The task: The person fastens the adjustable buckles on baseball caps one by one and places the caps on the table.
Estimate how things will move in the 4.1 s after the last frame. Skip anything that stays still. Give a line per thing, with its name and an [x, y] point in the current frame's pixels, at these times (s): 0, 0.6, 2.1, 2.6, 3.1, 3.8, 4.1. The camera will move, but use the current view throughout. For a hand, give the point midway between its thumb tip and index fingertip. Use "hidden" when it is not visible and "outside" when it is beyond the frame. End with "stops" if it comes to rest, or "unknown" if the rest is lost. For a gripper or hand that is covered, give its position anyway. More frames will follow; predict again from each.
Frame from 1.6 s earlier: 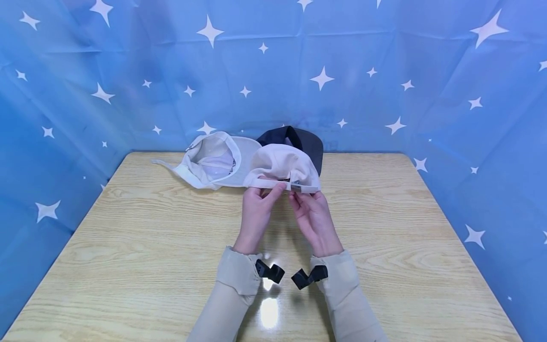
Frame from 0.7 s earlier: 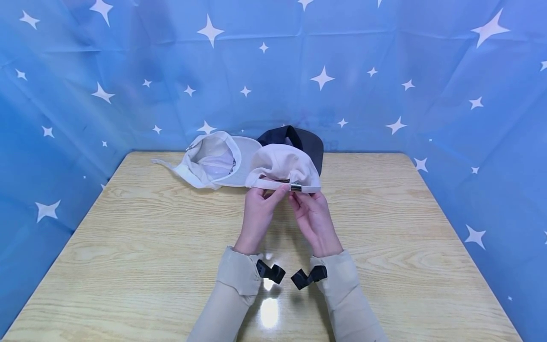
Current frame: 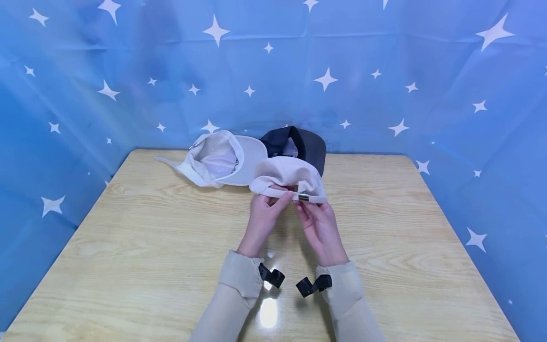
left hand: [298, 192] [295, 205] [295, 210] stops
right hand: [311, 196] [312, 205] [307, 207] stops

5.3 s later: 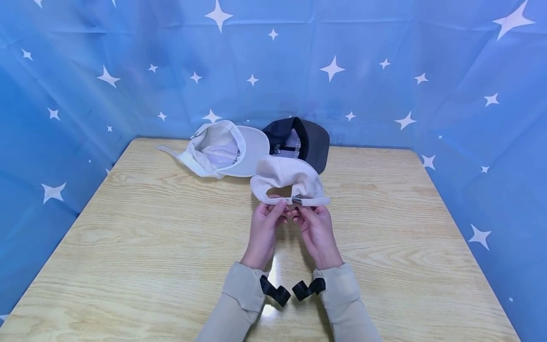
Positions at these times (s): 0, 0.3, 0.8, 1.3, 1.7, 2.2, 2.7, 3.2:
left hand: [291, 201] [291, 201] [291, 201] [293, 202] [290, 201] [291, 201] [288, 199] [265, 189]
right hand: [306, 201] [306, 202] [305, 202] [303, 203] [300, 204] [303, 202] [306, 200] [326, 190]

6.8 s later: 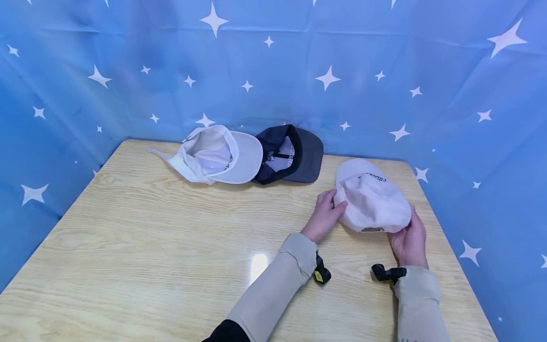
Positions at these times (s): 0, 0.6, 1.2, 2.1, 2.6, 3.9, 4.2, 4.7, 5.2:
white baseball cap: [215, 155] [215, 155] [215, 155] [215, 155] [215, 155] [215, 155] [214, 153] [224, 150] [249, 153]
left hand: [348, 194] [347, 196] [347, 196] [310, 204] [265, 199] [242, 179] [243, 180] [247, 181] [258, 191]
right hand: [415, 203] [418, 205] [424, 209] [431, 248] [379, 238] [296, 181] [292, 179] [291, 177] [312, 185]

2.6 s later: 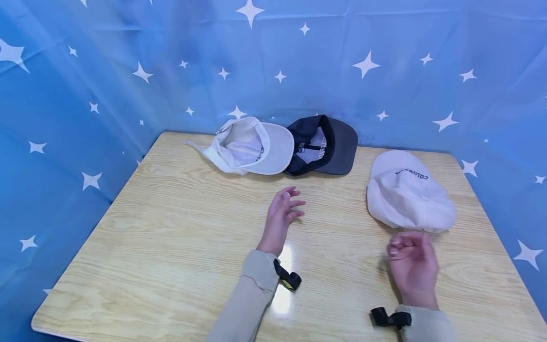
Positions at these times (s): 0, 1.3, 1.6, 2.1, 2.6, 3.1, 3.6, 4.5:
white baseball cap: [250, 146] [250, 146] [247, 145] [257, 142] [282, 145] [291, 156] [287, 157] [322, 167]
left hand: [298, 191] [274, 171] [275, 172] [279, 173] [291, 183] [290, 195] [284, 198] [283, 201]
right hand: [423, 236] [329, 174] [325, 171] [324, 170] [347, 178] [362, 192] stops

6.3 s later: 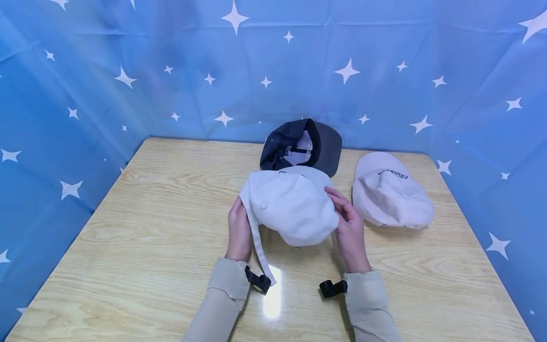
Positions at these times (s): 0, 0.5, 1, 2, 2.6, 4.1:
white baseball cap: [291, 204] [298, 200] [306, 198] [287, 201] [296, 192] [295, 192]
left hand: [256, 192] [269, 196] [281, 201] [268, 196] [282, 203] [305, 260]
right hand: [335, 200] [344, 196] [353, 195] [317, 220] [327, 205] [331, 211]

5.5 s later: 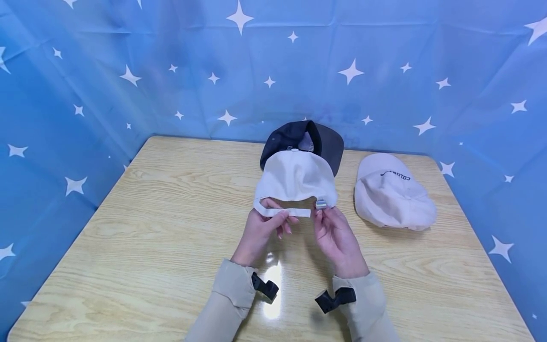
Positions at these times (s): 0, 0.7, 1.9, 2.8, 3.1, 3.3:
right hand: [329, 205] [324, 208] [316, 209] stops

